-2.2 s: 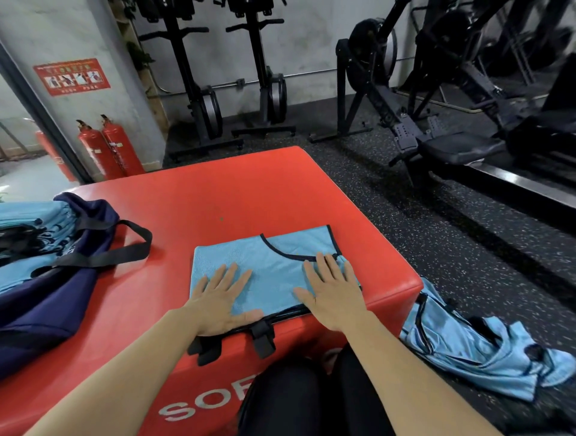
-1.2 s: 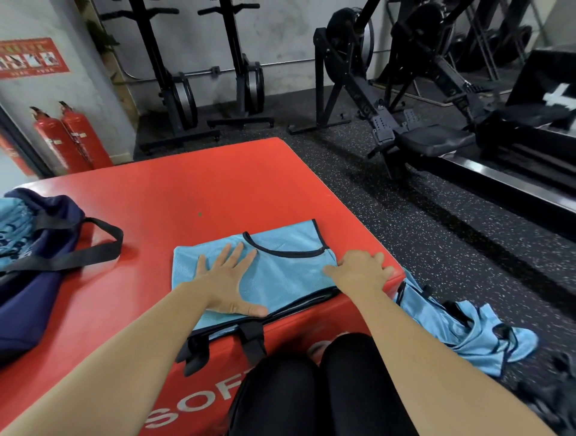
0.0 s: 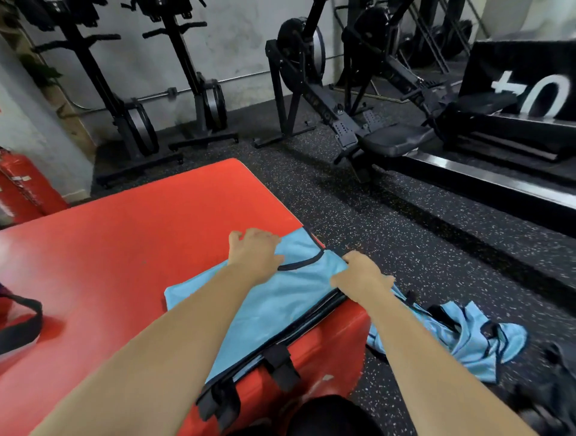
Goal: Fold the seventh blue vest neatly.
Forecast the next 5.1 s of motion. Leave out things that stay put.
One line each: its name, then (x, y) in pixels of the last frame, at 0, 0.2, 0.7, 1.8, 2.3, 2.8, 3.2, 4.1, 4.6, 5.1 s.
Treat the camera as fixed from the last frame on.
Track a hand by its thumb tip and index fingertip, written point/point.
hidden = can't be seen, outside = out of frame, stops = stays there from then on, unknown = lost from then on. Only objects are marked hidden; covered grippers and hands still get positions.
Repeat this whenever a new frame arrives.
light blue vest with black trim: (268, 301) (283, 299) (273, 290) (229, 312) (230, 314) (235, 315) (239, 318) (232, 301) (220, 298) (240, 312)
left hand: (283, 252)/(281, 236) (301, 241)/(297, 228) (284, 218)/(289, 211) (195, 281)/(200, 280) (187, 296)/(193, 296) (245, 336)/(227, 294) (231, 333)/(215, 298) (188, 278)/(186, 259) (203, 255)/(197, 260) (214, 332)/(225, 326)
right hand: (339, 278)/(341, 265) (345, 281)/(344, 260) (342, 269)/(348, 263) (254, 353)/(245, 341) (241, 358)/(231, 345) (272, 319)/(263, 303) (281, 321)/(279, 333) (240, 250)/(246, 235) (241, 300)/(238, 287) (254, 255)/(260, 270)

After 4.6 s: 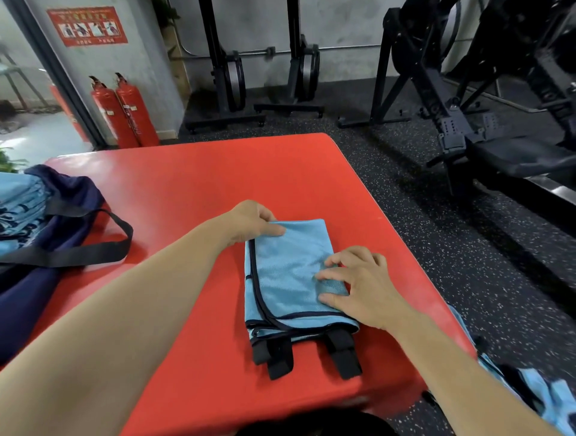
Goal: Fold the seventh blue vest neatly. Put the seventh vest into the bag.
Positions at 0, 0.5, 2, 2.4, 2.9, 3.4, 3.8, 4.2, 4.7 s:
light blue vest with black trim: (292, 283) (318, 319) (301, 337) (307, 345) (198, 388) outside outside outside outside
left hand: (284, 232)/(276, 235) (287, 323)/(296, 319) (262, 330)/(244, 336) (273, 343)/(257, 335) (149, 354)/(123, 337) outside outside outside outside
right hand: (319, 297)/(313, 278) (349, 253)/(345, 270) (343, 320)/(359, 321) (351, 330)/(364, 338) (271, 324)/(289, 304) (83, 364)/(32, 386) outside outside outside

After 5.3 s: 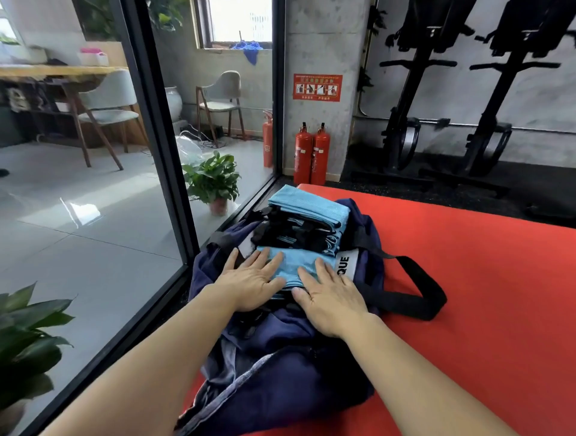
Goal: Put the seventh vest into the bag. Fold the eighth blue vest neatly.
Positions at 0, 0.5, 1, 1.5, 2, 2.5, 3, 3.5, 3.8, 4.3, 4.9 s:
light blue vest with black trim: (292, 268) (304, 271) (304, 271) hidden hidden hidden hidden hidden hidden hidden hidden
left hand: (283, 276)/(281, 250) (288, 261)/(286, 235) (559, 370)/(538, 314) unknown
right hand: (295, 286)/(300, 262) (329, 280)/(334, 256) outside unknown

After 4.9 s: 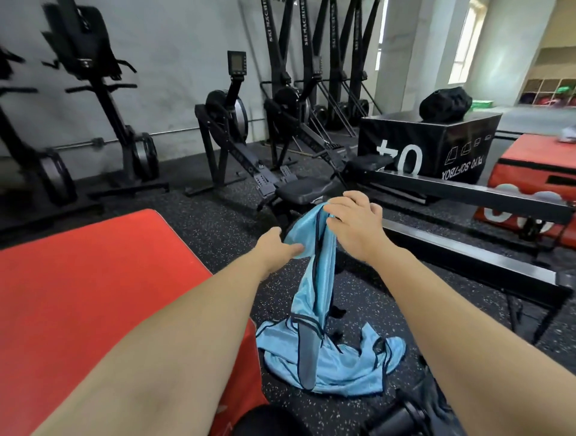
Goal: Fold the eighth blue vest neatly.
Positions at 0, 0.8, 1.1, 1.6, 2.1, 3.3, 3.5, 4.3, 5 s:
light blue vest with black trim: (313, 292) (288, 345) (291, 342) (296, 343) (295, 343) (287, 311) (283, 311) (302, 302) (275, 289)
left hand: (304, 246)/(284, 235) (281, 245)/(275, 236) (281, 246)/(278, 232) (283, 233)/(285, 226) (285, 240)/(280, 240) (279, 197)/(284, 199) (271, 181)/(279, 185) (284, 253)/(269, 246) (256, 244)/(246, 239)
right hand: (331, 214)/(322, 209) (271, 261)/(272, 239) (267, 246)/(271, 231) (272, 245)/(297, 250) (292, 237)/(291, 238) (292, 299)/(301, 292) (290, 302)/(304, 296) (292, 258)/(304, 260) (282, 264)/(296, 252)

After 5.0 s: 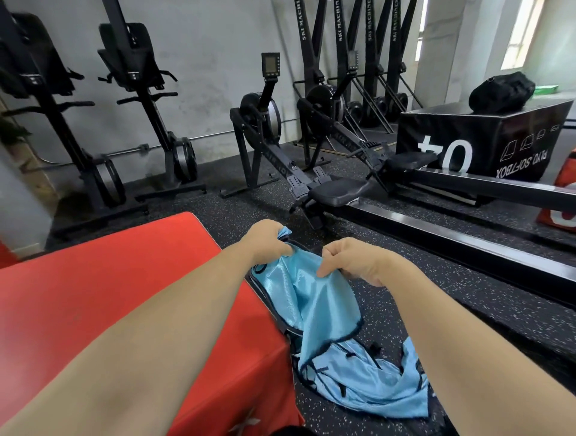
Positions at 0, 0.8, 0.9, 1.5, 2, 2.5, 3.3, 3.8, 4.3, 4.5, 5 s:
light blue vest with black trim: (311, 301) (295, 288) (294, 288) (307, 293) (332, 315) (335, 295) (355, 288) (263, 273) (175, 258) (169, 264) (114, 308)
left hand: (291, 253)/(280, 248) (239, 256)/(242, 255) (238, 256)/(238, 257) (269, 250)/(259, 249) (291, 226)/(289, 229) (294, 214)/(285, 218) (292, 204)/(293, 211) (214, 213)/(216, 218) (123, 231)/(129, 232) (28, 250)/(38, 252) outside/(22, 328)
right hand: (319, 277)/(335, 265) (329, 270)/(324, 266) (337, 259)/(327, 249) (367, 239)/(369, 243) (372, 207)/(382, 219) (391, 202)/(396, 209) (405, 200)/(409, 215) (245, 199)/(257, 214) (162, 216)/(176, 233) (62, 257)/(75, 268) outside

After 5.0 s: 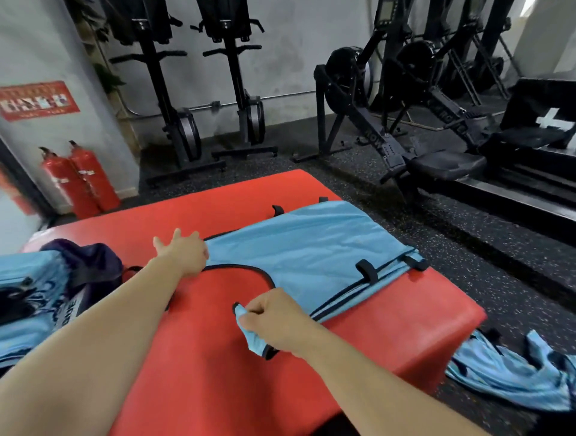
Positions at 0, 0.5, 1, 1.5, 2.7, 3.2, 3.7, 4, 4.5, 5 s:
light blue vest with black trim: (311, 252) (304, 256) (290, 277) (282, 277) (302, 280) (308, 293) (301, 291) (299, 289) (305, 293) (307, 287)
left hand: (196, 254)/(209, 258) (291, 298)/(287, 265) (230, 358)/(242, 291) (357, 311)/(337, 294) (307, 335)/(314, 329) (333, 349)/(318, 354) (402, 311)/(380, 311) (409, 308)/(413, 297) (422, 314)/(429, 305) (331, 301)/(305, 279)
right hand: (244, 318)/(263, 332) (318, 287)/(310, 289) (295, 328)/(305, 314) (429, 283)/(436, 274) (436, 252)/(437, 253) (456, 279)/(454, 272) (412, 265)/(405, 270) (398, 256)/(411, 268) (454, 277)/(453, 284) (404, 286)/(415, 263)

